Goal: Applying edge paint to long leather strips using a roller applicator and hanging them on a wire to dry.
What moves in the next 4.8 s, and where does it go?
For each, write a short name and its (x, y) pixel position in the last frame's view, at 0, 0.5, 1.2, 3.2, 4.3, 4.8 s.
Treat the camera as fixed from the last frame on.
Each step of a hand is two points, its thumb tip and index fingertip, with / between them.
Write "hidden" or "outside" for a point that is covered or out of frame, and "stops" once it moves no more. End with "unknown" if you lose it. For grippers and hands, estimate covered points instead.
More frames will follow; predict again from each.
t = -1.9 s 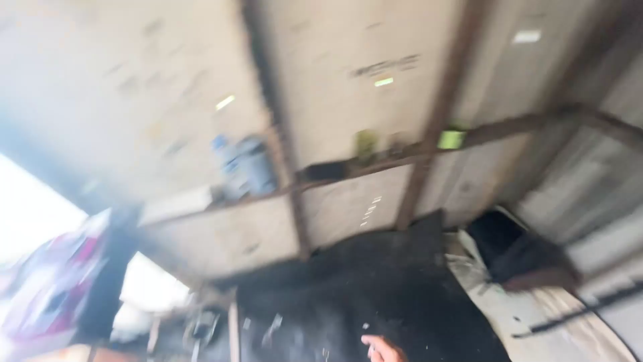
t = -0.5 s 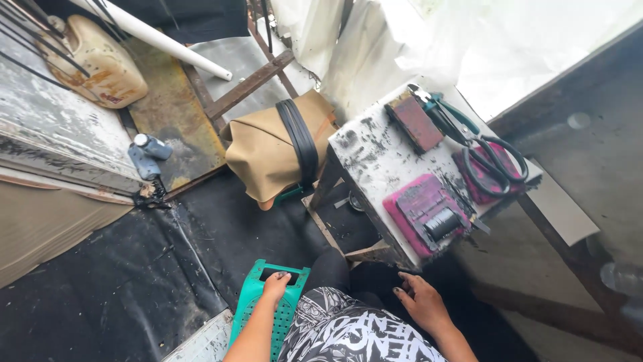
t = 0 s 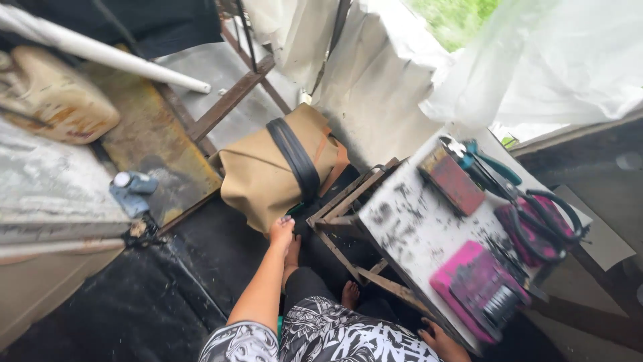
long black leather strip: hidden (300, 164) (283, 185) (359, 303) (490, 300) (474, 239)
left hand: (293, 222)/(292, 218) (308, 173)/(298, 176) (292, 200)/(294, 199) (208, 178)/(184, 184) (429, 256)/(445, 256) (412, 185)/(425, 181)
right hand: (419, 331)/(422, 320) (293, 249)/(293, 248) (359, 294)/(355, 290) outside outside/(562, 347) (547, 308)/(540, 298)

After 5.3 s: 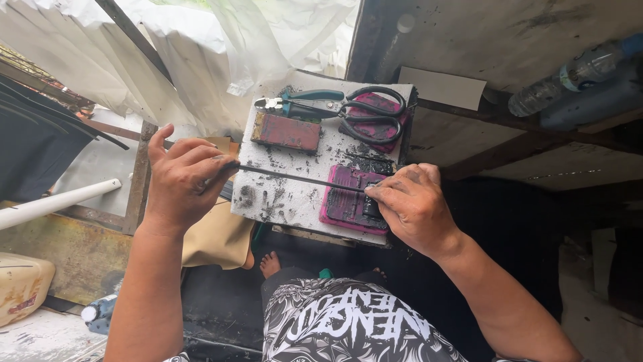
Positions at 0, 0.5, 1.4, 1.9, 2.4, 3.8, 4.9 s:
long black leather strip: (299, 177) (338, 187) (391, 202) (403, 207) (317, 186) (405, 207) (418, 218)
left hand: (234, 164)/(233, 163) (285, 172)/(284, 173) (378, 191)/(371, 198) (399, 206)/(390, 205) (254, 180)/(256, 165) (351, 185)/(342, 190) (411, 211)/(401, 206)
right hand: (376, 194)/(370, 196) (428, 202)/(419, 206) (509, 226)/(509, 228) (426, 219)/(419, 214) (409, 200)/(399, 201) (501, 227)/(491, 229) (486, 232)/(462, 222)

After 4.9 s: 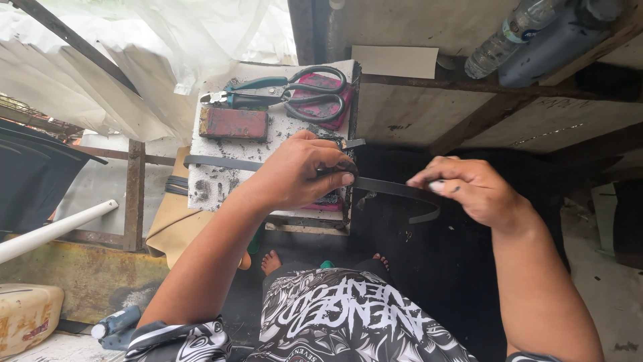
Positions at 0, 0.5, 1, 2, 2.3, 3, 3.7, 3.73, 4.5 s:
long black leather strip: (367, 184) (280, 171) (266, 167) (375, 177) (396, 178) (396, 180) (282, 166) (280, 166) (314, 170)
left hand: (354, 176)/(346, 174) (221, 172)/(221, 157) (205, 166)/(205, 160) (316, 165)/(307, 170) (340, 171)/(321, 177) (359, 174)/(353, 165) (209, 168)/(208, 160) (209, 168)/(208, 160) (246, 162)/(243, 161)
right hand: (436, 188)/(413, 183) (369, 174)/(356, 170) (352, 169)/(335, 169) (461, 179)/(447, 185) (480, 185)/(466, 185) (460, 184)/(434, 181) (376, 170)/(362, 166) (375, 170)/(361, 166) (405, 172)/(391, 172)

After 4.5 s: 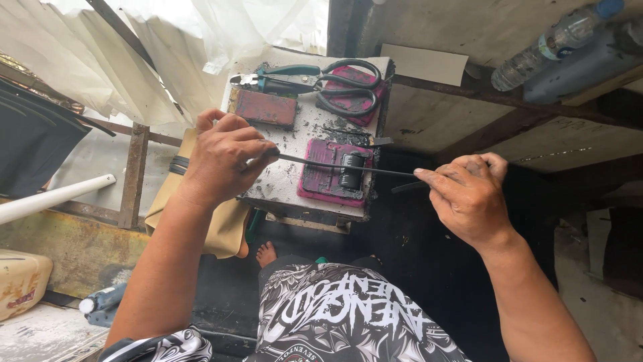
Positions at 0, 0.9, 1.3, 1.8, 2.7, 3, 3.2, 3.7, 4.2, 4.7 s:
long black leather strip: (344, 167) (430, 182) (427, 189) (414, 183) (283, 152) (276, 152) (280, 155) (341, 164) (408, 179) (430, 186)
left hand: (275, 152)/(273, 151) (361, 169)/(351, 168) (366, 169)/(359, 164) (365, 163)/(359, 159) (205, 141)/(203, 135) (200, 141)/(196, 140) (207, 143)/(206, 140) (265, 149)/(266, 148) (338, 158)/(322, 168) (363, 171)/(358, 164)
right hand: (434, 179)/(420, 177) (506, 204)/(495, 199) (502, 202)/(480, 200) (468, 186)/(445, 185) (373, 167)/(357, 162) (362, 165)/(346, 162) (368, 166)/(352, 163) (428, 179)/(414, 175) (494, 193)/(477, 193) (499, 207)/(493, 198)

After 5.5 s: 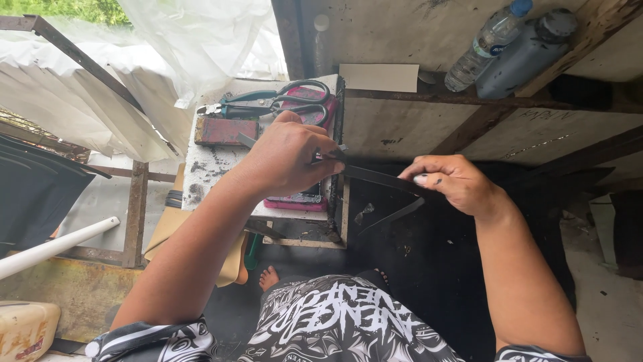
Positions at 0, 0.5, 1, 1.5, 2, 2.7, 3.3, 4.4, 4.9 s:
long black leather strip: (382, 179) (321, 167) (298, 167) (301, 170) (343, 171) (417, 178) (430, 184) (456, 192) (506, 202)
left hand: (341, 165)/(335, 160) (242, 165)/(245, 151) (181, 164)/(177, 159) (188, 161)/(183, 162) (222, 165)/(221, 164) (294, 167)/(282, 177) (307, 173)/(295, 175) (323, 174)/(320, 170) (371, 190)/(371, 187)
right hand: (420, 177)/(402, 179) (380, 175)/(369, 171) (361, 167)/(345, 167) (360, 165)/(343, 168) (401, 175)/(389, 176) (481, 185)/(469, 183) (491, 191)/(481, 190) (520, 200)/(508, 199) (583, 234)/(572, 225)

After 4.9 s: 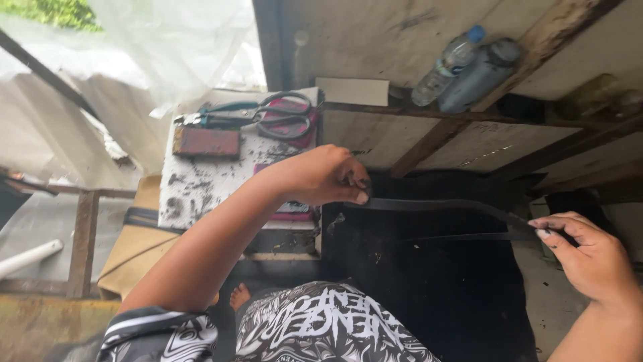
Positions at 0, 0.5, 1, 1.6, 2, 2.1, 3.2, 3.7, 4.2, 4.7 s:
long black leather strip: (482, 207) (549, 191) (553, 204) (554, 212) (548, 195) (545, 194) (573, 285) outside outside outside
left hand: (364, 200)/(363, 197) (413, 209)/(405, 215) (416, 223)/(404, 231) (412, 234)/(405, 241) (415, 234)/(408, 240) (415, 234)/(408, 241) (554, 185)/(549, 173) outside outside outside
right hand: (543, 233)/(533, 225) (593, 247)/(591, 232) (583, 254)/(585, 237) (575, 250)/(574, 237) (573, 247)/(580, 233) (572, 248)/(578, 233) (555, 304)/(555, 293) outside outside outside

